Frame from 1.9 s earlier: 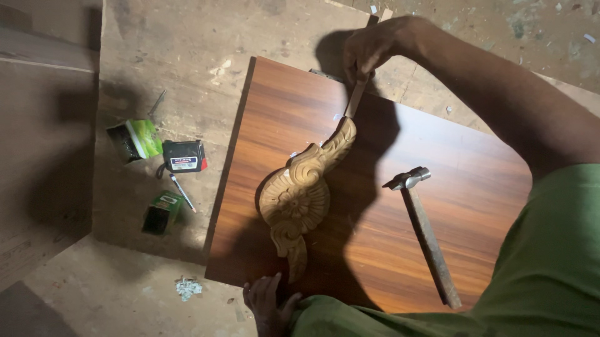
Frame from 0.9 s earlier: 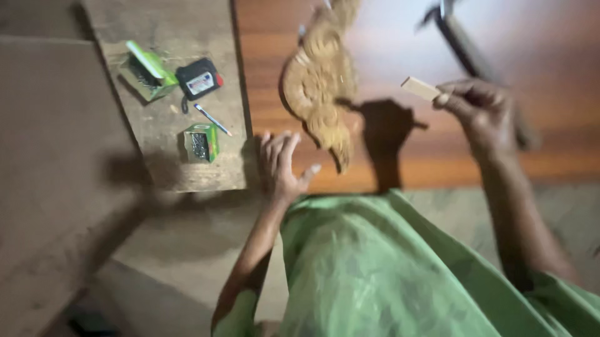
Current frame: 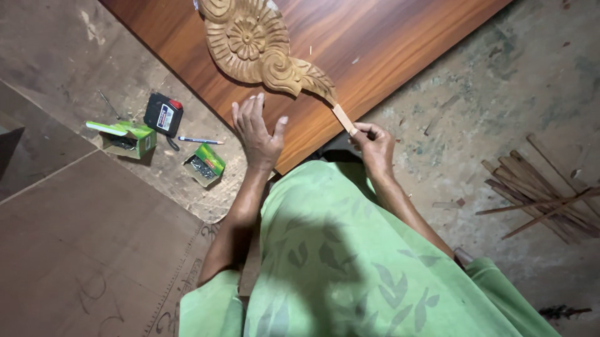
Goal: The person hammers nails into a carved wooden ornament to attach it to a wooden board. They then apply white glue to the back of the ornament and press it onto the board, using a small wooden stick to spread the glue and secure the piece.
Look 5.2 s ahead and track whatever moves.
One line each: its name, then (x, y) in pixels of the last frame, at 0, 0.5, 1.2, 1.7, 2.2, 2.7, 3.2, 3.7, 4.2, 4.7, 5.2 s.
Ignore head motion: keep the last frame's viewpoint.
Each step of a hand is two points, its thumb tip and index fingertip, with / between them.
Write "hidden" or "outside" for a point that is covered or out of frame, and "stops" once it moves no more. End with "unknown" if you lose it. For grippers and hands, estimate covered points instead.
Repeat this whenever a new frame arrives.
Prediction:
thin flat wooden stick: (353, 131) (351, 129) (352, 128) (351, 128) (351, 128) (351, 128) (383, 38) outside outside outside outside
left hand: (285, 117)/(259, 94) (287, 117)/(262, 93) (291, 111)/(268, 85) (311, 82)/(318, 57) (304, 72)/(318, 60) (303, 75)/(317, 59) (303, 94)/(278, 41) (247, 66)/(202, 70) (253, 63)/(209, 71) (256, 62)/(214, 71) (260, 65)/(218, 73)
right hand: (353, 128)/(352, 125) (352, 129)/(352, 126) (352, 128)/(352, 124) (351, 128)/(351, 124) (352, 128)/(351, 124) (352, 126)/(352, 122) (387, 38)/(387, 32) outside outside outside outside

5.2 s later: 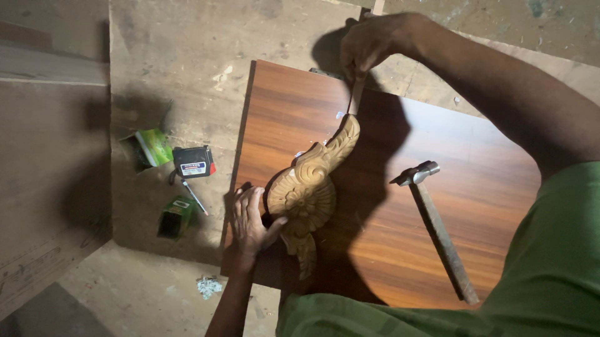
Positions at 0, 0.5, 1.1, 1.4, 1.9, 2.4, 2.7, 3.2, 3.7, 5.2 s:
thin flat wooden stick: (359, 82) (361, 82) (361, 82) (361, 81) (404, 131) (325, 301) (293, 295) (291, 291) (290, 290) (257, 265)
left hand: (287, 218)/(257, 188) (287, 218)/(259, 188) (287, 218)/(259, 188) (288, 218)/(260, 187) (287, 216)/(258, 187) (297, 253)/(303, 232) (293, 273)/(328, 262) (304, 266)/(325, 264) (304, 264)/(323, 262) (222, 255)/(218, 243)
right hand: (360, 74)/(358, 79) (364, 76)/(359, 82) (363, 73)/(358, 81) (364, 76)/(356, 82) (414, 132)/(418, 128) (325, 306)/(328, 301) (294, 300)/(298, 294) (291, 294)/(295, 290) (290, 294)/(294, 289) (251, 287)/(248, 272)

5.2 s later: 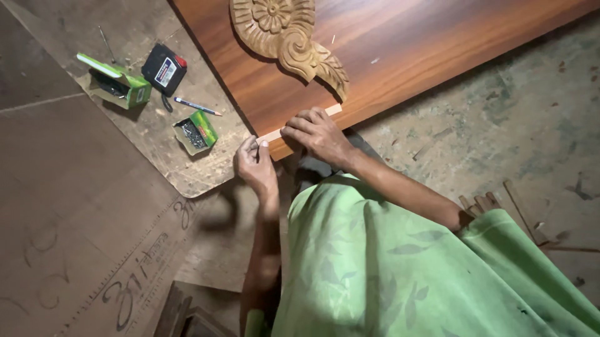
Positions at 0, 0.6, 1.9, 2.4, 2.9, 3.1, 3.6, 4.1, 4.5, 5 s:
hammer with wooden handle: outside outside outside outside outside outside outside outside outside (450, 19)
left hand: (263, 144)/(252, 137) (267, 141)/(255, 135) (269, 142)/(255, 134) (270, 142)/(253, 133) (270, 141)/(247, 132) (270, 141)/(247, 132) (270, 141)/(248, 133) (269, 142)/(243, 134) (325, 101)/(329, 67) (329, 90)/(343, 61)
right hand: (301, 143)/(285, 129) (300, 139)/(288, 126) (300, 138)/(287, 128) (301, 140)/(287, 129) (302, 145)/(287, 132) (301, 145)/(287, 132) (360, 100)/(355, 86) (427, 18)/outside outside (444, 81)/(456, 53)

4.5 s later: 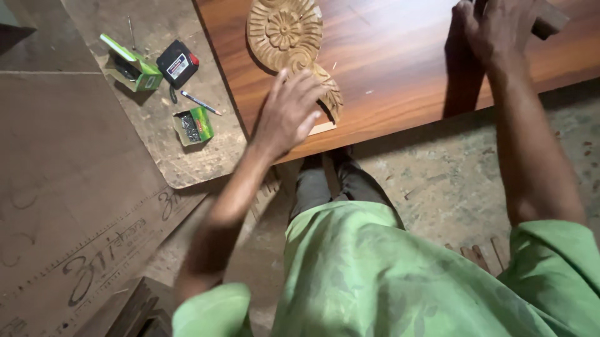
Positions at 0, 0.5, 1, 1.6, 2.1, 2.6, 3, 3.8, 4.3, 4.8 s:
hammer with wooden handle: (542, 17) (436, 63) (365, 152) (423, 211) (395, 171) (400, 122) (393, 123) (389, 128) (390, 117) (412, 55)
small green nail box: (192, 126) (192, 126) (192, 126) (192, 126) (192, 126) (192, 126) (192, 126) (192, 126) (176, 112) (185, 112)
left hand: (317, 117)/(325, 87) (324, 109)/(341, 85) (326, 102)/(343, 88) (325, 100)/(341, 87) (323, 97)/(340, 89) (323, 93)/(342, 87) (321, 90)/(339, 89) (192, 108)/(189, 99) (168, 112)/(142, 102) (190, 114)/(164, 114)
right hand: (461, 12)/outside (428, 119)/(442, 96) (374, 189)/(379, 168) (397, 211)/(418, 197) (377, 198)/(384, 186) (399, 159)/(412, 137) (391, 157)/(406, 137) (385, 151)/(401, 128) (390, 137)/(407, 117) (425, 82)/(445, 54)

